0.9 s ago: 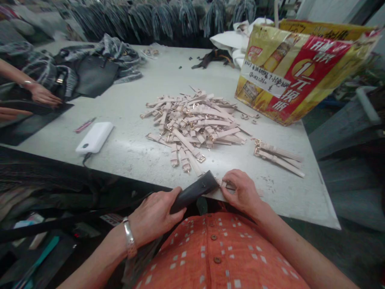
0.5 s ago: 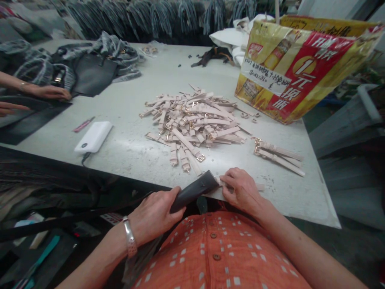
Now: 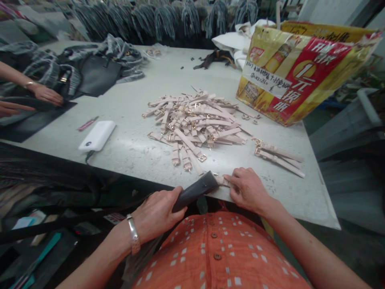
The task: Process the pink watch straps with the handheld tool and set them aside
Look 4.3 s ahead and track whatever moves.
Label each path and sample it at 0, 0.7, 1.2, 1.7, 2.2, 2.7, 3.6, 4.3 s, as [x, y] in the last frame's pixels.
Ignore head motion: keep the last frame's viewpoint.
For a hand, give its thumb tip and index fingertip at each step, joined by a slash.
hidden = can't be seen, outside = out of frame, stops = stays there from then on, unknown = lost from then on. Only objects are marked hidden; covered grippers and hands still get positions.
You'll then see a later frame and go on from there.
black handheld trimmer: [194, 191] [197, 191] [197, 187] [199, 181] [197, 180] [197, 181] [206, 191] [202, 177]
left hand: [185, 207]/[181, 204] [185, 206]/[183, 203] [185, 201]/[182, 197] [184, 190]/[182, 188] [182, 187]/[182, 186] [182, 190]/[181, 188] [189, 203]/[191, 198] [187, 191]/[185, 187]
right hand: [234, 189]/[224, 180] [226, 185]/[227, 188] [229, 184]/[226, 184] [235, 189]/[224, 182] [234, 188]/[225, 181] [232, 187]/[223, 182] [232, 186]/[226, 172] [240, 187]/[230, 165]

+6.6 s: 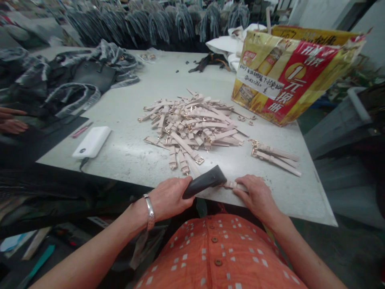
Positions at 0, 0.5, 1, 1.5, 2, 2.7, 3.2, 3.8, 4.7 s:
black handheld trimmer: [203, 182] [202, 182] [174, 181] [164, 188] [163, 191] [191, 192] [196, 189] [198, 185] [199, 184]
pink strap with gold buckle: [237, 186] [236, 185] [269, 151] [276, 151] stops
pink strap with gold buckle: [186, 148] [186, 148] [186, 148] [182, 146] [193, 170] [228, 184] stops
left hand: [193, 196]/[190, 193] [192, 195]/[189, 192] [165, 200]/[162, 200] [157, 210]/[153, 211] [155, 215]/[152, 217] [181, 210]/[179, 207] [188, 205]/[184, 202] [189, 200]/[185, 199] [190, 199]/[186, 199]
right hand: [235, 190]/[236, 185] [229, 188]/[229, 183] [264, 156]/[270, 147] [195, 158]/[187, 157] [193, 175]/[195, 171] [221, 188]/[221, 181] [226, 185]/[223, 178] stops

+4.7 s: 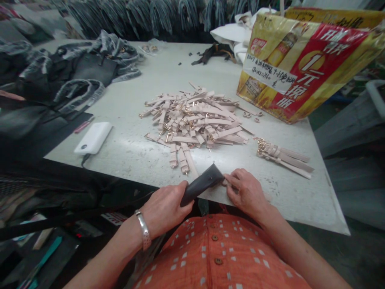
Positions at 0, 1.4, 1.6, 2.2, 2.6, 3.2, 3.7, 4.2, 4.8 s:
black handheld trimmer: [200, 185] [191, 190] [197, 188] [199, 183] [197, 178] stops
left hand: [191, 200]/[186, 200] [177, 208]/[173, 205] [183, 204]/[181, 200] [185, 194]/[185, 191] [185, 189]/[185, 188] [184, 188]/[186, 187] [185, 191]/[185, 188] stops
right hand: [230, 187]/[223, 178] [231, 182]/[230, 184] [231, 183]/[230, 186] [232, 176]/[231, 181] [234, 177]/[231, 180] [230, 187]/[229, 185] [231, 182]/[231, 185] stops

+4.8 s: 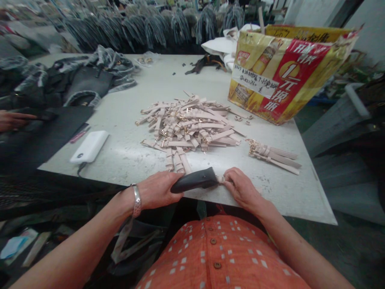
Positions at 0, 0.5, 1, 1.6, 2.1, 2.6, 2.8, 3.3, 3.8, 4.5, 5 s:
black handheld trimmer: [194, 180] [195, 180] [194, 181] [195, 181] [205, 180] [211, 180] [210, 178] [213, 178] [196, 170] [196, 176] [195, 177]
pink strap with gold buckle: [226, 181] [227, 184] [225, 182] [228, 180] [228, 176] [231, 174] [237, 181] [238, 180] [231, 181] [232, 182] [226, 180]
left hand: [181, 193]/[183, 189] [182, 194]/[183, 189] [182, 194]/[183, 189] [183, 194]/[183, 190] [191, 190]/[190, 184] [199, 188]/[197, 183] [197, 189]/[194, 184] [199, 185]/[198, 182] [184, 184]/[183, 180] [187, 192]/[184, 188] [186, 191]/[187, 189]
right hand: [227, 182]/[226, 185] [225, 185]/[222, 185] [225, 182]/[224, 186] [228, 176]/[226, 179] [229, 177]/[227, 179] [234, 175]/[231, 174] [234, 181]/[232, 175] [237, 183]/[233, 173] [237, 184]/[233, 175] [232, 186]/[232, 181] [222, 183]/[222, 178]

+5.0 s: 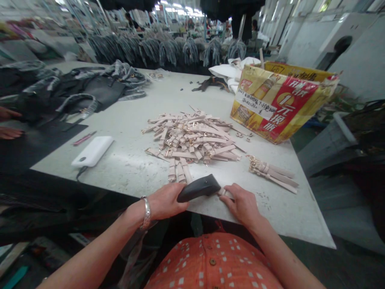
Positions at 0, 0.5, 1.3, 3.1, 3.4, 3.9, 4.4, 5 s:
black handheld trimmer: [199, 189] [176, 191] [173, 199] [204, 172] stops
pink strap with gold buckle: [227, 194] [265, 170] hidden hidden hidden hidden hidden hidden
small strap keeper loop: hidden hidden hidden hidden [239, 144] [238, 153] [241, 154] [236, 154]
left hand: [189, 203]/[189, 201] [169, 209]/[167, 208] [167, 218]/[164, 215] [206, 166]/[204, 169] [203, 164]/[201, 167] [202, 164]/[205, 164] [205, 166]/[207, 165] [205, 167]/[209, 169]
right hand: [223, 197]/[223, 192] [263, 174]/[267, 164] [216, 161]/[215, 157] unknown

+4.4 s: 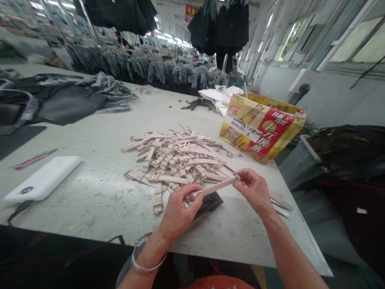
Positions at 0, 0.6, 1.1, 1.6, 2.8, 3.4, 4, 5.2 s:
black handheld trimmer: [207, 204] [207, 204] [207, 204] [207, 204] [207, 204] [202, 216] [196, 221] [215, 238]
pink strap with gold buckle: [215, 187] [214, 188] [214, 190] [212, 200] [211, 203] [234, 215] [231, 224] [243, 229]
small strap keeper loop: [237, 178] [235, 179] [232, 180] [217, 198] [213, 203] hidden hidden hidden
left hand: [202, 195]/[204, 193] [203, 196]/[206, 197] [205, 197]/[208, 195] [209, 204]/[207, 195] [211, 207]/[212, 200] [202, 237]/[206, 208] [193, 240]/[189, 224] [214, 256]/[203, 245]
right hand: [234, 183]/[235, 175] [234, 184]/[232, 176] [235, 183]/[227, 174] [218, 202]/[216, 194] [213, 211]/[210, 200] [235, 220]/[233, 215] [233, 226]/[227, 220] [225, 218]/[227, 222]

